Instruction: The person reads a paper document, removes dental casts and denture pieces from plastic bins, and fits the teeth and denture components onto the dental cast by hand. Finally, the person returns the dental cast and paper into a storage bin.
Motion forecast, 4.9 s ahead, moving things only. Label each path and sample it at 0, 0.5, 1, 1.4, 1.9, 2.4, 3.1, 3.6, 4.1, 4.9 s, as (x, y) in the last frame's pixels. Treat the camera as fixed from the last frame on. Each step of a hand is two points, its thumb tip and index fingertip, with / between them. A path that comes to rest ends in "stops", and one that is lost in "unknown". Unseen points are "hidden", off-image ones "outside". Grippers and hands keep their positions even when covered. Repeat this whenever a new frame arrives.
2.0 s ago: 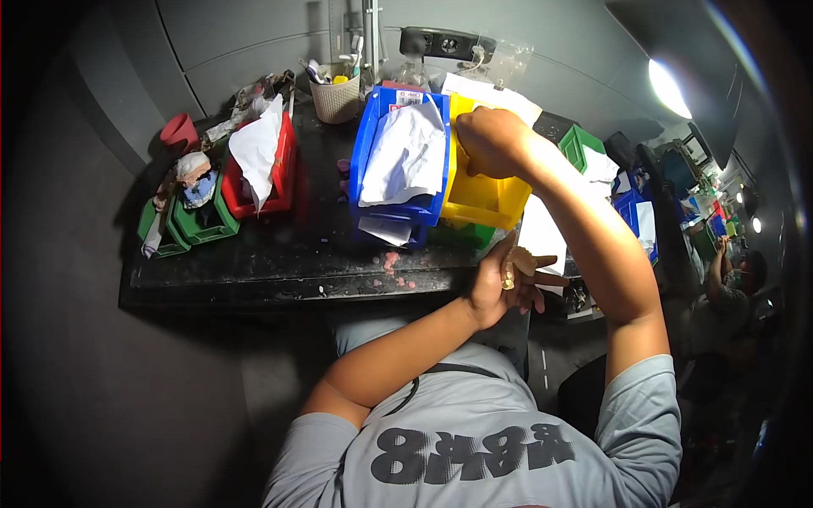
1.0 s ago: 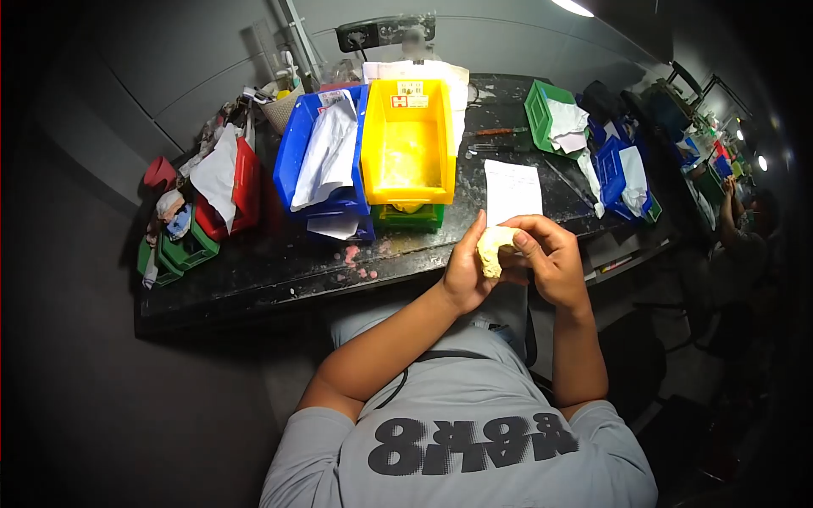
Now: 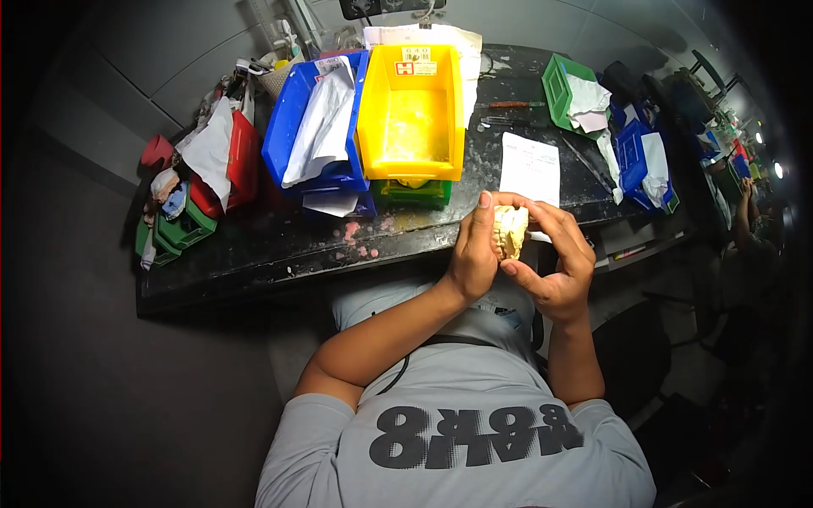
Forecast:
dental cast with pink denture: (499, 230) (497, 230) (499, 230) (497, 231) (500, 232) (497, 232) (499, 238) (495, 243) (512, 240) (529, 248)
yellow plaster dental cast: (513, 231) (514, 231) (513, 230) (512, 230) (518, 237) (513, 235) (516, 241) (514, 249) (530, 258) (545, 262)
left hand: (475, 190)/(527, 202) (473, 189)/(525, 203) (477, 188)/(526, 202) (474, 184)/(526, 198) (455, 194)/(506, 173) (445, 190)/(512, 183) (460, 201)/(531, 192) (458, 208)/(534, 187) (479, 257)/(528, 163) (516, 275)/(537, 171)
right hand: (501, 262)/(530, 200) (500, 264)/(532, 201) (496, 267)/(526, 199) (494, 268)/(523, 198) (501, 268)/(526, 202) (493, 271)/(522, 206) (492, 278)/(533, 208) (491, 293)/(531, 216) (500, 283)/(537, 239) (527, 270)/(540, 270)

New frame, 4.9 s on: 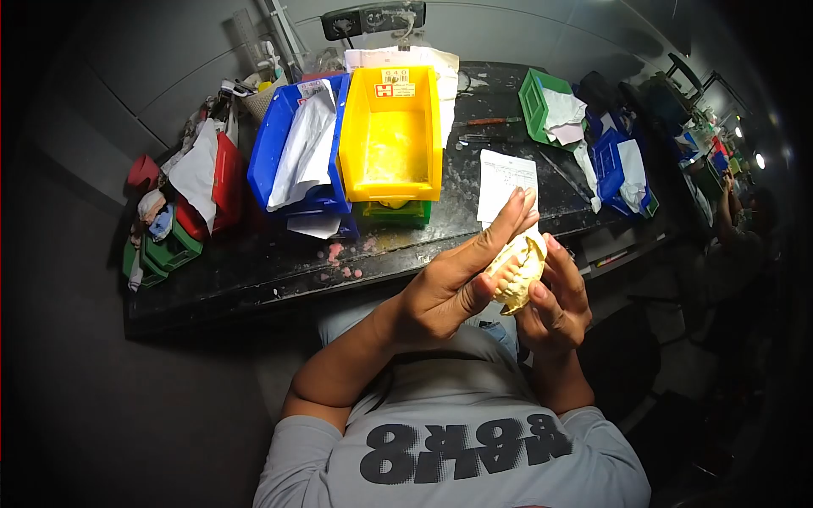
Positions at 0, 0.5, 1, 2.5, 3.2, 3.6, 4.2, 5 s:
dental cast with pink denture: (507, 263) (496, 237) (496, 234) (488, 235) (458, 226) hidden hidden (454, 231)
yellow plaster dental cast: (525, 274) (510, 249) (510, 244) (501, 254) (554, 252) stops
left hand: (495, 289)/(513, 188) (522, 287)/(510, 190) (513, 259)/(514, 193) (454, 199)/(517, 201) (431, 179)/(498, 182) unknown
right hand: (508, 283)/(519, 283) (507, 261)/(519, 240) (504, 265)/(515, 243) (484, 289)/(512, 243) (519, 299)/(570, 220) (534, 304)/(579, 220) unknown

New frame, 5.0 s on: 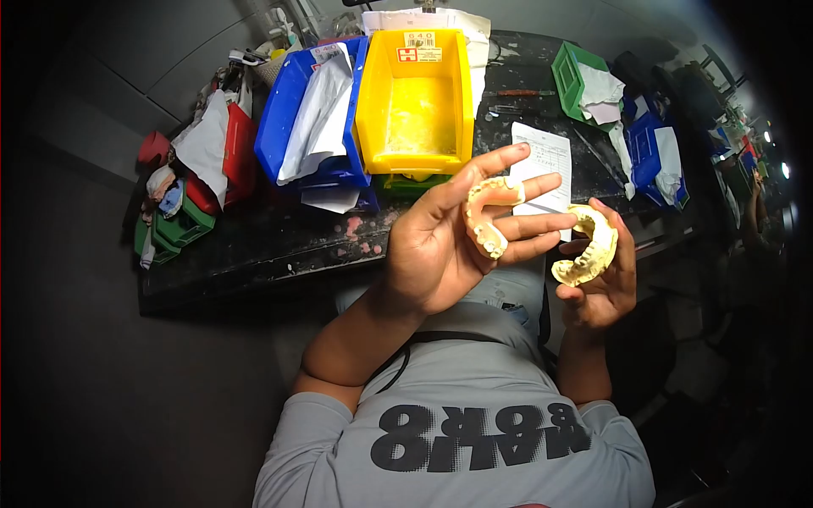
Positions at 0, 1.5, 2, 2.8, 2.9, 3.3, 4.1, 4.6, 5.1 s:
dental cast with pink denture: (484, 213) (500, 223) (510, 238) (495, 233) (492, 242) (486, 259) (490, 263) (488, 263) (477, 271)
left hand: (466, 160)/(526, 149) (546, 252)/(537, 205) (552, 292)/(520, 188) (433, 162)/(555, 217) (426, 175)/(560, 231) (415, 191)/(556, 260) (435, 181)/(543, 264) (435, 182)/(531, 270) (420, 188)/(508, 288)

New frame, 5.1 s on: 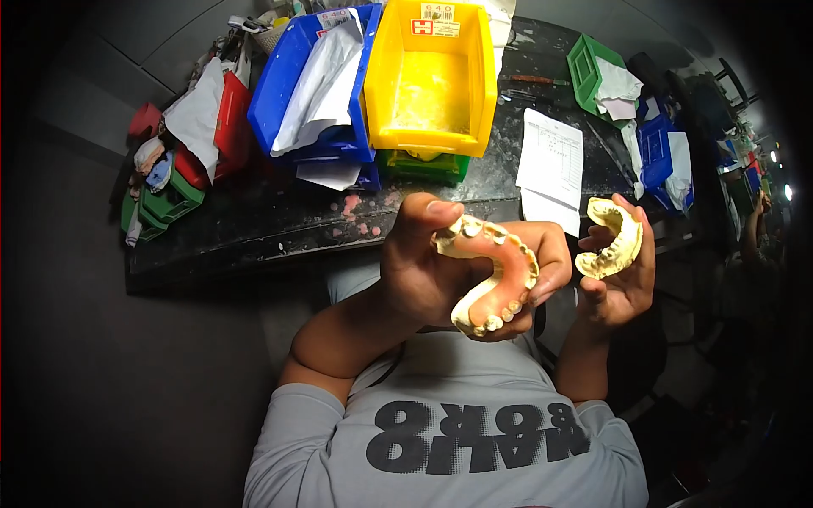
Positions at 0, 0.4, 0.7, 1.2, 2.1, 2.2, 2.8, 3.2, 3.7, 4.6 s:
dental cast with pink denture: (502, 267) (499, 268) (499, 266) (505, 256) (517, 237) (524, 216) (531, 243) stops
yellow plaster dental cast: (619, 241) (620, 240) (620, 240) (619, 241) (629, 209) (621, 183) (598, 169) stops
left hand: (446, 165)/(530, 285) (438, 176)/(525, 293) (440, 174)/(530, 291) (424, 149)/(539, 280) (468, 161)/(543, 241) (496, 149)/(550, 206) (526, 159)/(553, 258) (520, 177)/(556, 271) (513, 170)/(556, 249) (513, 172)/(555, 260)
right hand: (585, 291)/(640, 202) (586, 289)/(640, 203) (586, 289)/(641, 203) (586, 289)/(641, 203) (603, 222)/(643, 187) (600, 191)/(629, 172) (605, 184)/(629, 172) (568, 252)/(566, 221) (557, 230)/(551, 211) (568, 220)/(553, 212)

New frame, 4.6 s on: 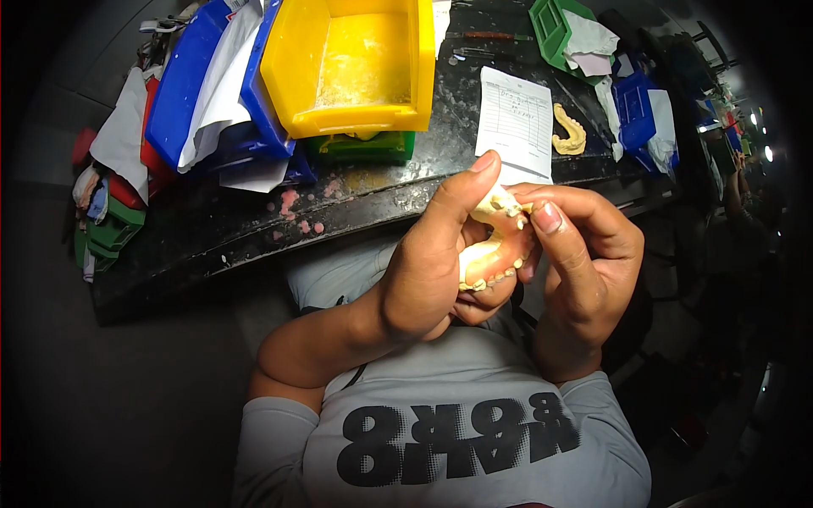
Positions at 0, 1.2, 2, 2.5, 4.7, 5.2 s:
dental cast with pink denture: (499, 245) (504, 262) (499, 263) (478, 224) (475, 202) (476, 202)
small denture tooth piece: (527, 208) (560, 169) (569, 169) (599, 180) (606, 227) (603, 226)
left hand: (466, 147)/(528, 257) (464, 146)/(524, 297) (448, 140)/(511, 307) (427, 119)/(504, 257) (426, 119)/(500, 219) unknown
right hand: (544, 208)/(523, 197) (577, 166)/(552, 166) (585, 165)/(564, 165) (609, 173)/(606, 185) (619, 223)/(611, 207) (615, 223)/(606, 203)

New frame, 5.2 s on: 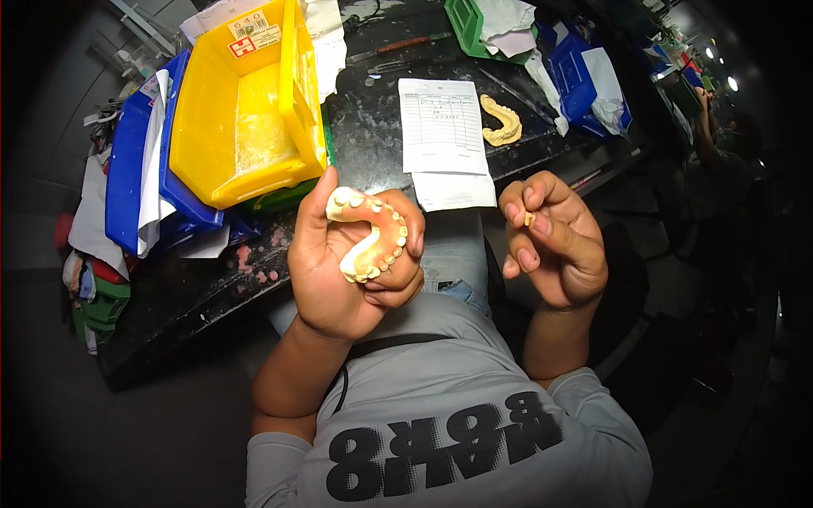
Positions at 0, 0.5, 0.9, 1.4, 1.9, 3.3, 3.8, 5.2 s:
dental cast with pink denture: (379, 232) (379, 231) (382, 242) (369, 302) (348, 309) (420, 274) (421, 271) (436, 260)
small denture tooth piece: (528, 218) (533, 214) (536, 210) (540, 215) (535, 213) (497, 249) (495, 235) (481, 224)

